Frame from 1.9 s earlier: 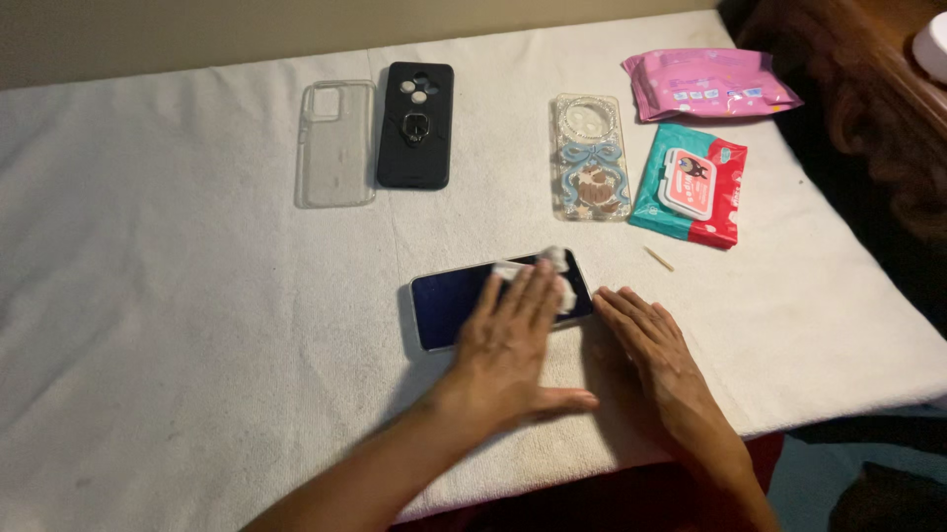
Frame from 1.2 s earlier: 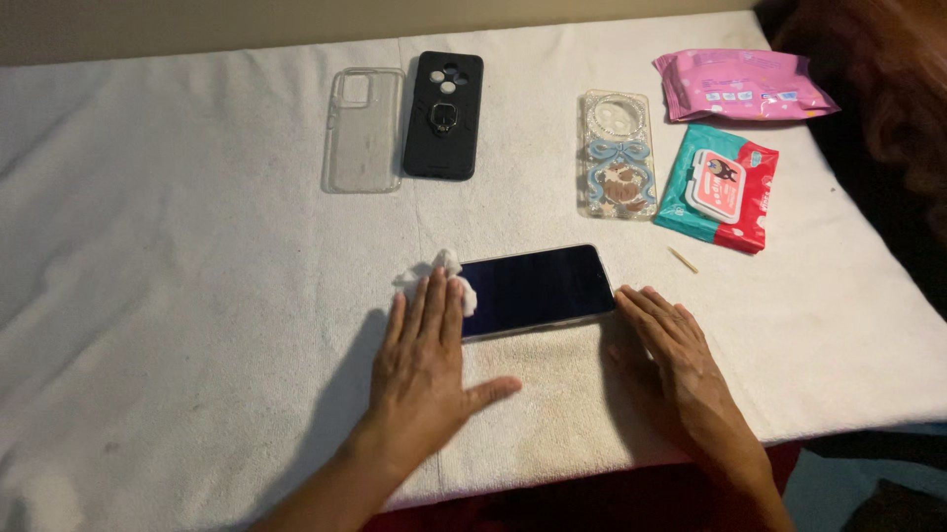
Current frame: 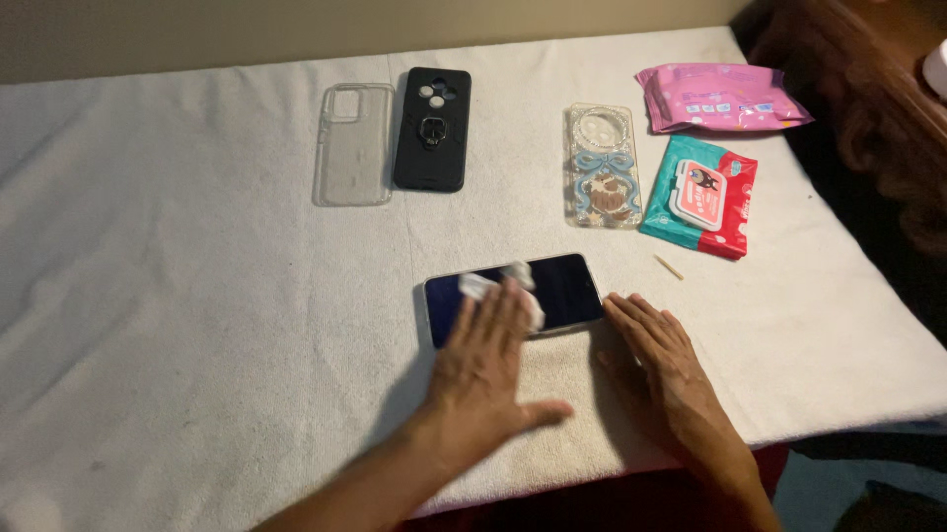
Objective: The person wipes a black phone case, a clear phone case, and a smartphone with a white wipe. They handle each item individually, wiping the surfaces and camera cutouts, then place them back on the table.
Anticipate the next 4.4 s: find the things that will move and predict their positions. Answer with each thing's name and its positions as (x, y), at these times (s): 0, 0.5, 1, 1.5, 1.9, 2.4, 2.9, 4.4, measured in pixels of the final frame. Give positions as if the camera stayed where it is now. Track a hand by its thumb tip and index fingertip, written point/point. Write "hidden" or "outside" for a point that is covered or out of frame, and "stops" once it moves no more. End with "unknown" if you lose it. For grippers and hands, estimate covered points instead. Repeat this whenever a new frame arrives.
white wipe: (506, 294) (549, 287) (541, 253) (584, 278) (581, 278) (563, 257) (544, 268) (441, 295)
left hand: (564, 407)/(510, 289) (602, 401)/(562, 278) (603, 372)/(562, 255) (614, 403)/(594, 271) (613, 392)/(587, 270) (617, 371)/(579, 253) (599, 381)/(559, 263) (495, 384)/(456, 286)
right hand: (610, 356)/(607, 301) (630, 347)/(604, 302) (633, 344)/(606, 300) (627, 340)/(608, 300) (627, 343)/(608, 299) (625, 348)/(608, 301) (629, 349)/(608, 302) (609, 358)/(608, 308)

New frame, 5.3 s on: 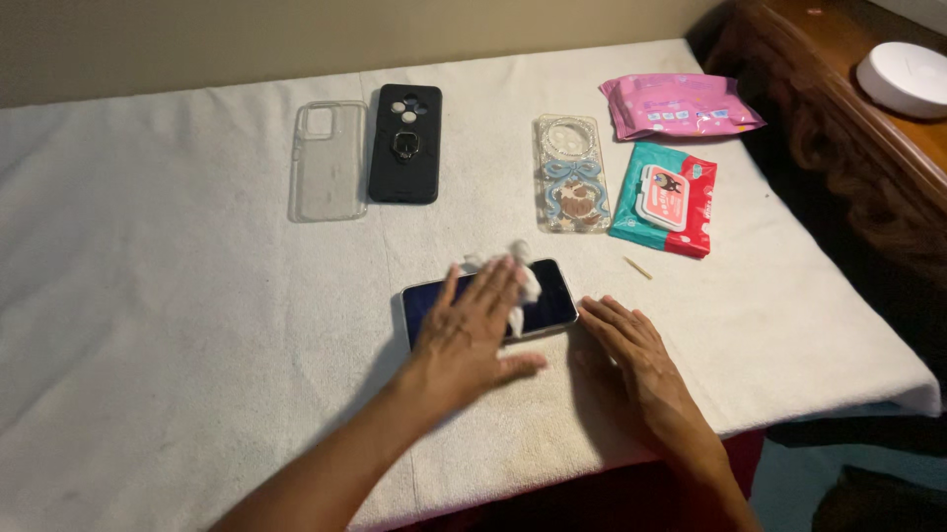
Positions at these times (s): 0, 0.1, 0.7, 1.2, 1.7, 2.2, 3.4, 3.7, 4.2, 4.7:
smartphone in pink floral case: (490, 306) (490, 306) (490, 306) (490, 306) (490, 268) (484, 292) stops
white wipe: (512, 279) (534, 292) (463, 305) (457, 281) (473, 276) (456, 254) (463, 287) (453, 285) (426, 239) (451, 273)
left hand: (546, 360)/(517, 269) (563, 394)/(539, 294) (503, 384)/(468, 289) (500, 359)/(465, 269) (465, 266)/(473, 252) (468, 261)/(467, 248) (464, 285)/(473, 278) (447, 300)/(458, 283) (417, 240)/(429, 220) (466, 308)/(459, 277)
right hand: (610, 341)/(579, 305) (609, 343)/(580, 304) (594, 354)/(583, 309) (593, 356)/(584, 310) (581, 362)/(580, 314) (580, 364)/(577, 317) (584, 369)/(573, 324) stops

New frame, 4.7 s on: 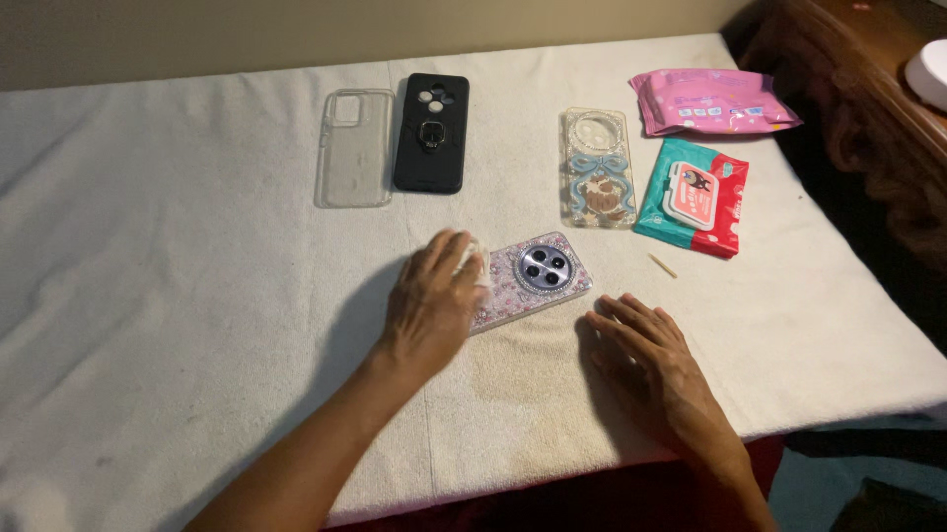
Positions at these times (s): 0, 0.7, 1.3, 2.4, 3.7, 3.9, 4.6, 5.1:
white wipe: (473, 262) (559, 252) (542, 239) (573, 266) (492, 273) (505, 274) (505, 257) (574, 244)
left hand: (487, 296)/(481, 266) (552, 266)/(566, 268) (554, 250)/(567, 255) (572, 240)/(586, 244) (506, 280)/(502, 267) (515, 297)/(521, 283) (515, 270)/(520, 264) (569, 235)/(586, 239)
right hand: (602, 363)/(592, 318) (611, 359)/(595, 315) (584, 348)/(592, 287) stops

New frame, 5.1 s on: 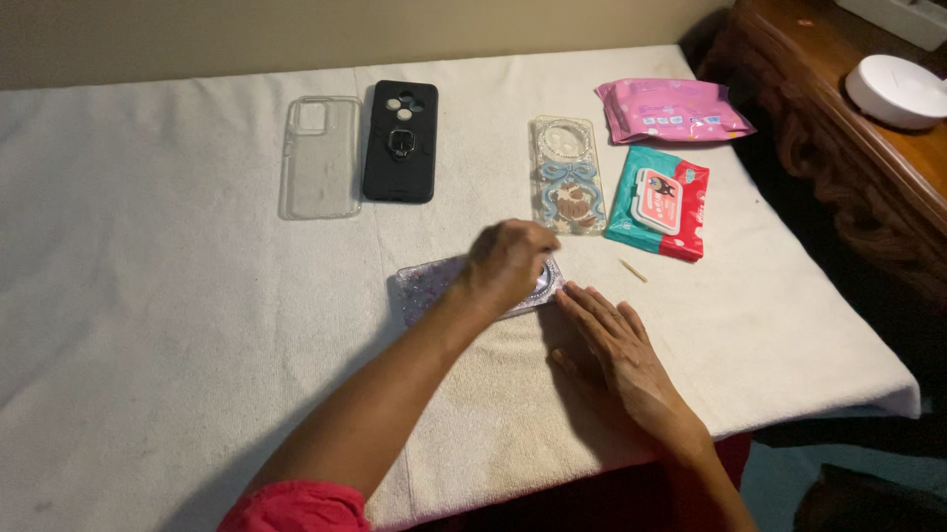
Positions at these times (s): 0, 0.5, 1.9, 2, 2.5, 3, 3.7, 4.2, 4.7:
white wipe: (545, 253) (472, 287) (464, 313) (445, 293) (420, 314) (524, 305) (541, 237) (437, 241) (387, 278)
left hand: (539, 244)/(556, 247) (468, 290)/(479, 291) (463, 306)/(465, 300) (446, 307)/(448, 299) (434, 315)/(434, 308) (508, 314)/(516, 320) (545, 240)/(551, 237) (446, 245)/(442, 237) (401, 278)/(395, 272)
right hand: (558, 358)/(561, 294) (558, 359)/(560, 296) (555, 363)/(556, 297) (555, 363)/(556, 298) (554, 363)/(554, 299) (556, 358)/(552, 298) (575, 353)/(598, 271) (562, 358)/(564, 289) (550, 349)/(546, 284)

